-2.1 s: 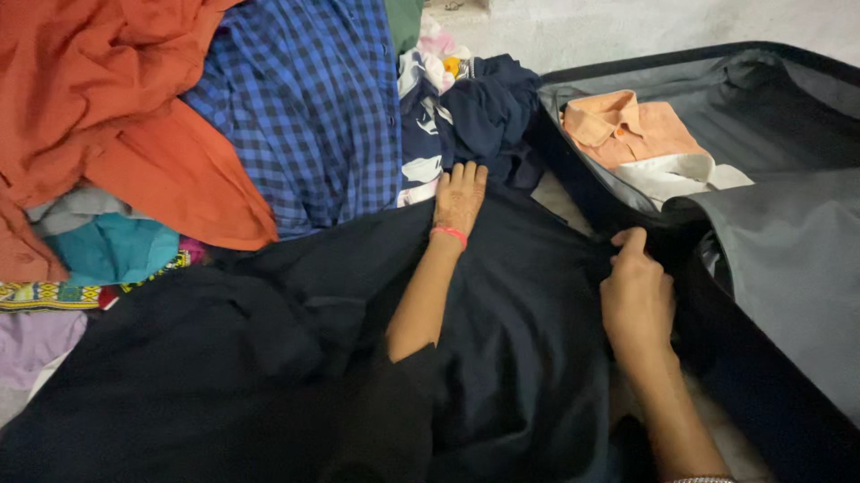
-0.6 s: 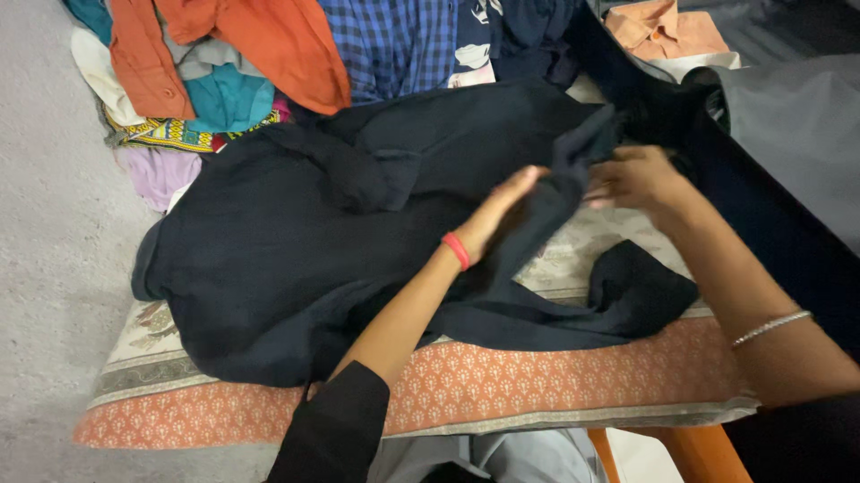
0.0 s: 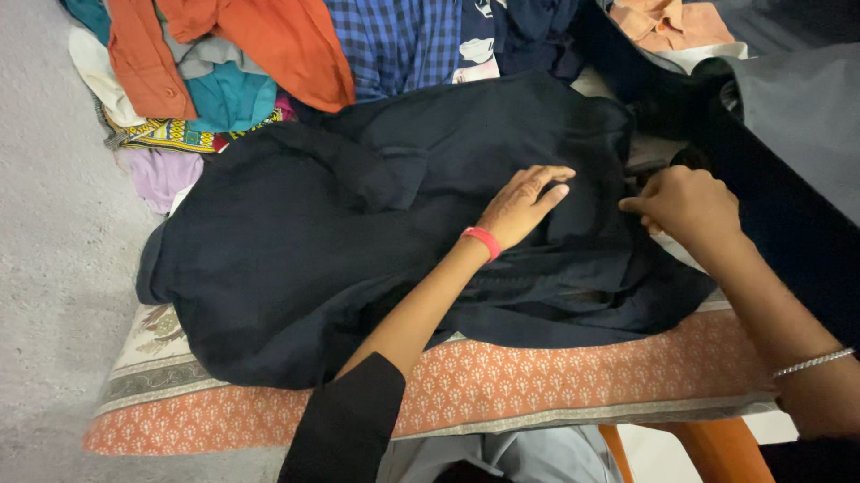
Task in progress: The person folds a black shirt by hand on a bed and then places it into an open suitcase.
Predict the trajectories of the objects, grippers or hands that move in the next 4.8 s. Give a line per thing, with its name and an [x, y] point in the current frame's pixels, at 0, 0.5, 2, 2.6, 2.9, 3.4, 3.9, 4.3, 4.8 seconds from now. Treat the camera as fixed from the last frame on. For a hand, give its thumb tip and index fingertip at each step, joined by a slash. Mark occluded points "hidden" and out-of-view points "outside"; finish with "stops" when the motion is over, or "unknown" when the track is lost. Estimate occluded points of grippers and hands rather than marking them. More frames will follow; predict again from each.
black long-sleeved shirt: [396, 235] [387, 231] [410, 247] [412, 226] [417, 215] [439, 211] [458, 220] [452, 217] [446, 224]
left hand: [566, 191]/[569, 173] [565, 228]/[571, 189] [487, 135]/[486, 121] [449, 82]/[454, 65] [453, 87]/[457, 63] [485, 183]/[476, 148] [353, 177]/[348, 167] [325, 168]/[300, 164] [270, 173]/[232, 156]
right hand: [628, 204]/[653, 211] [605, 206]/[607, 196] [563, 113]/[564, 111] [543, 85]/[550, 77] [542, 93]/[548, 75] [512, 155]/[520, 132] [430, 147]/[430, 128] [368, 157]/[365, 152] [445, 140]/[427, 115]

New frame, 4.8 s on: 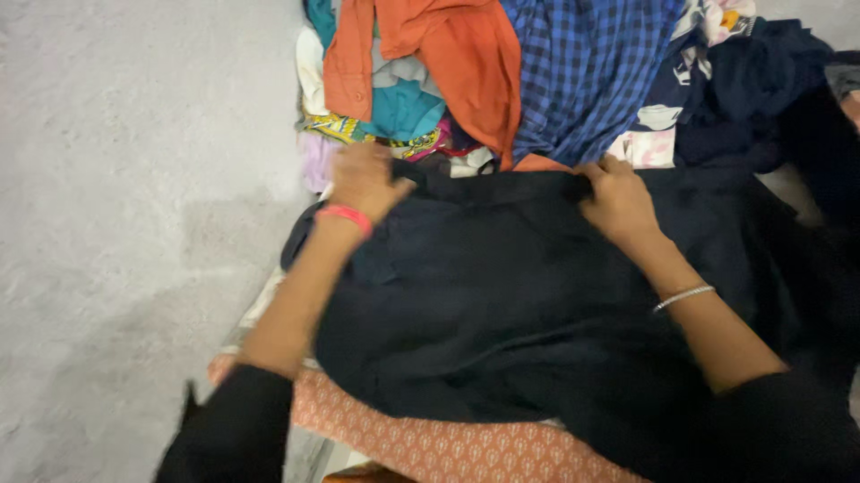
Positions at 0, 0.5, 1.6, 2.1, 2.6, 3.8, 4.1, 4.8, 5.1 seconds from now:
black long-sleeved shirt: [558, 288] [537, 298] [552, 308] [536, 306] [523, 300] [529, 257] [561, 242] [543, 252] [547, 253]
left hand: [409, 189]/[384, 165] [456, 200]/[470, 174] [496, 209]/[495, 201] [486, 209]/[478, 199] [483, 194]/[475, 196] [476, 165]/[468, 158] [438, 155]/[439, 147] [319, 176]/[323, 180] [341, 176]/[355, 207]
right hand: [586, 203]/[576, 173] [683, 185]/[680, 176] [723, 228]/[719, 219] [720, 193]/[741, 200] [692, 186]/[730, 199] [673, 154]/[685, 150] [489, 181]/[495, 168] [432, 164]/[420, 160] [498, 163]/[438, 225]

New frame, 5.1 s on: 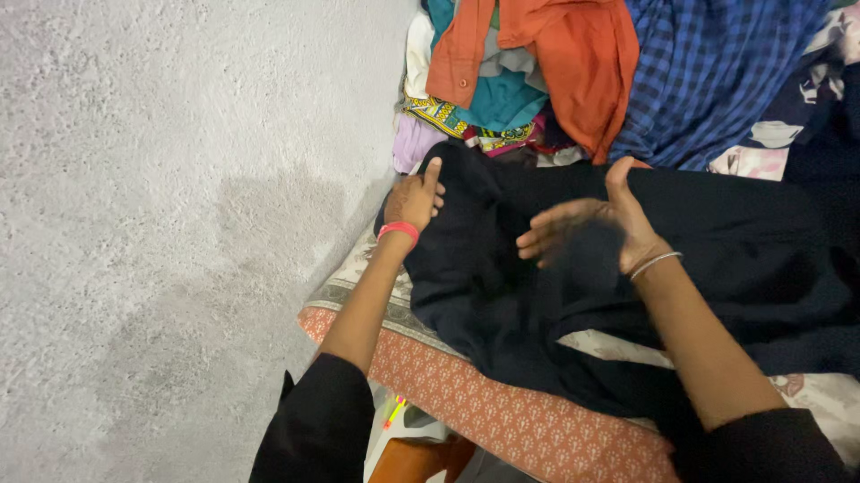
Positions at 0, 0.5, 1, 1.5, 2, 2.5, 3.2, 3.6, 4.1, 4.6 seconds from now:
black long-sleeved shirt: [645, 268] [639, 263] [635, 261] [641, 266] [634, 258] [633, 261] [620, 269] [596, 273] [592, 267] [587, 269]
left hand: [435, 160]/[440, 194] [462, 148]/[444, 163] [431, 165]/[428, 169] [421, 186]/[423, 163] [488, 184]/[491, 213] [495, 217]/[487, 212] [485, 197]/[481, 194] [489, 183]/[486, 177] [598, 247]/[614, 216] [595, 257]/[614, 210]
right hand: [615, 164]/[536, 220] [483, 254]/[470, 227] [492, 244]/[473, 225] [562, 211]/[536, 196] [570, 246]/[572, 228] [664, 189]/[677, 180] [744, 223]/[751, 205] [732, 247]/[757, 256] [814, 246]/[803, 249] [774, 235]/[778, 227]

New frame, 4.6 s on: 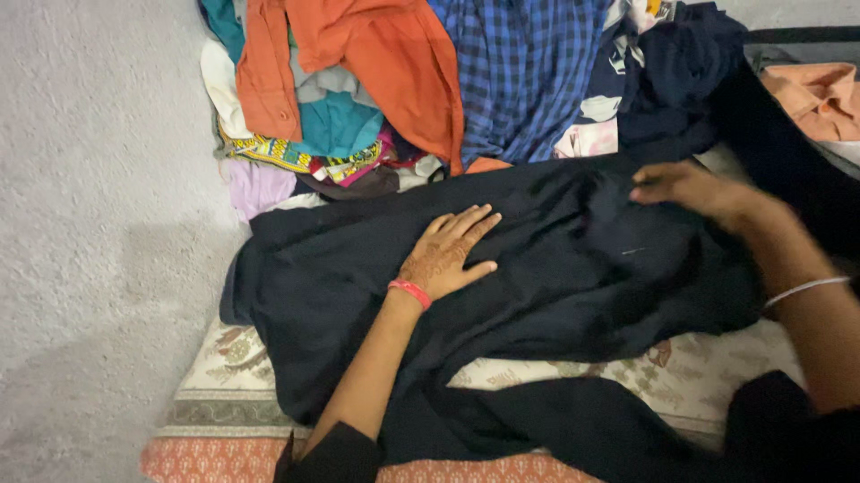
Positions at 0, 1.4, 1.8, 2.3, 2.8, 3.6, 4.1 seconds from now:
black long-sleeved shirt: [490, 275] [502, 269] [506, 275] [520, 263] [528, 263] [521, 257] [522, 258]
left hand: [494, 267]/[497, 215] [470, 176]/[465, 178] [441, 193]/[427, 193] [382, 206]/[372, 208] [370, 205]/[358, 202] [289, 255]/[303, 238] [370, 232]/[345, 206]
right hand: [637, 195]/[637, 183] [541, 263]/[542, 252] [532, 270]/[524, 253] [454, 294]/[447, 281] [447, 308]/[456, 282] [438, 294]/[429, 289] [417, 244]/[418, 208]

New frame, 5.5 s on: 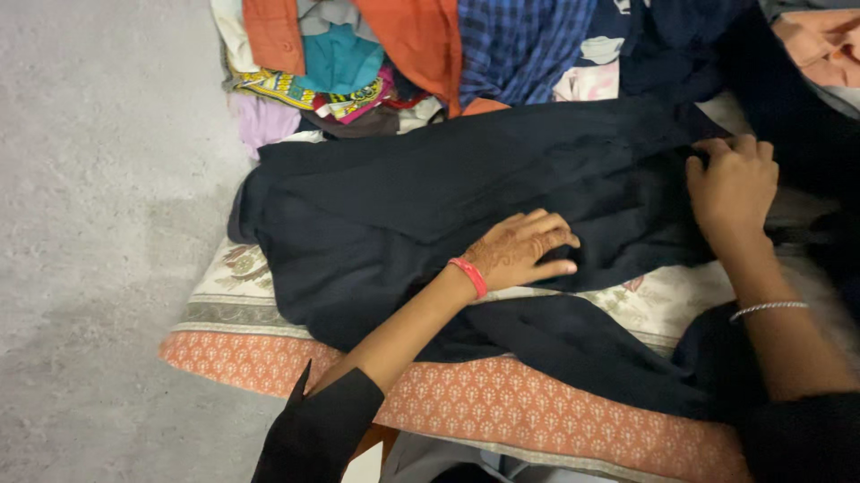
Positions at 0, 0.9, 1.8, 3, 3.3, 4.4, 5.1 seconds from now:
black long-sleeved shirt: [490, 215] [484, 210] [480, 211] [485, 200] [497, 198] [492, 217] [488, 215]
left hand: [574, 269]/[576, 244] [527, 181]/[533, 159] [409, 150]/[394, 125] [478, 268]/[483, 252] [539, 288]/[546, 254] [543, 291]/[579, 284] [504, 303]/[512, 292]
right hand: [696, 162]/[702, 150] [604, 135]/[596, 129] [581, 107]/[586, 78] [600, 269]/[583, 255] [632, 275]/[632, 254] [744, 234]/[691, 207] [733, 240]/[727, 238]

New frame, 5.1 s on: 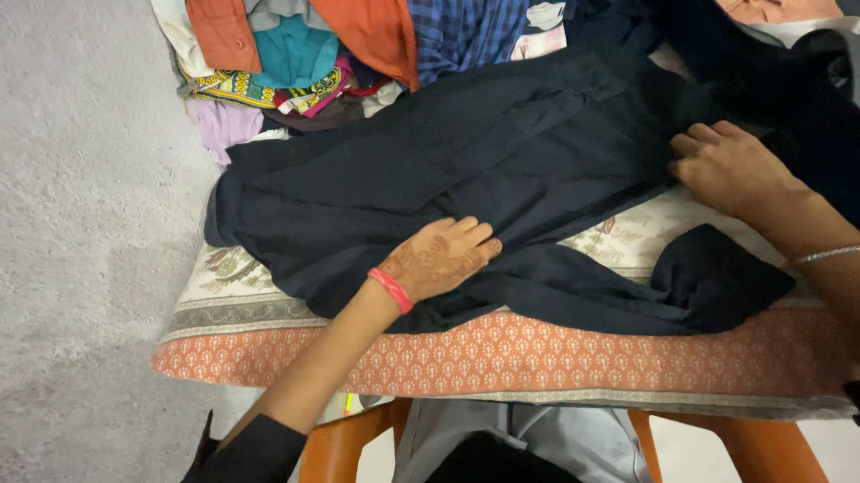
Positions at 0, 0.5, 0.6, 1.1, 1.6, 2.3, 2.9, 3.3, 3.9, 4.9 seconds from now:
black long-sleeved shirt: [457, 181] [444, 166] [442, 163] [443, 175] [434, 176] [429, 168] [434, 168] [433, 168] [439, 156] [460, 143]
left hand: [484, 261]/[490, 250] [446, 158]/[444, 150] [437, 150]/[433, 145] [491, 183]/[485, 159] [503, 197]/[515, 167] [496, 190]/[505, 165] [501, 196]/[516, 167] [506, 210]/[529, 185] [505, 189]/[514, 169] [309, 209]/[302, 203]
right hand: [689, 171]/[683, 171] [655, 95]/[647, 88] [636, 89]/[628, 81] [639, 82]/[644, 74] [662, 135]/[678, 144] [697, 63]/[691, 72] [704, 44]/[690, 29] [704, 96]/[728, 56] [558, 138]/[561, 122] [403, 158]/[416, 140]

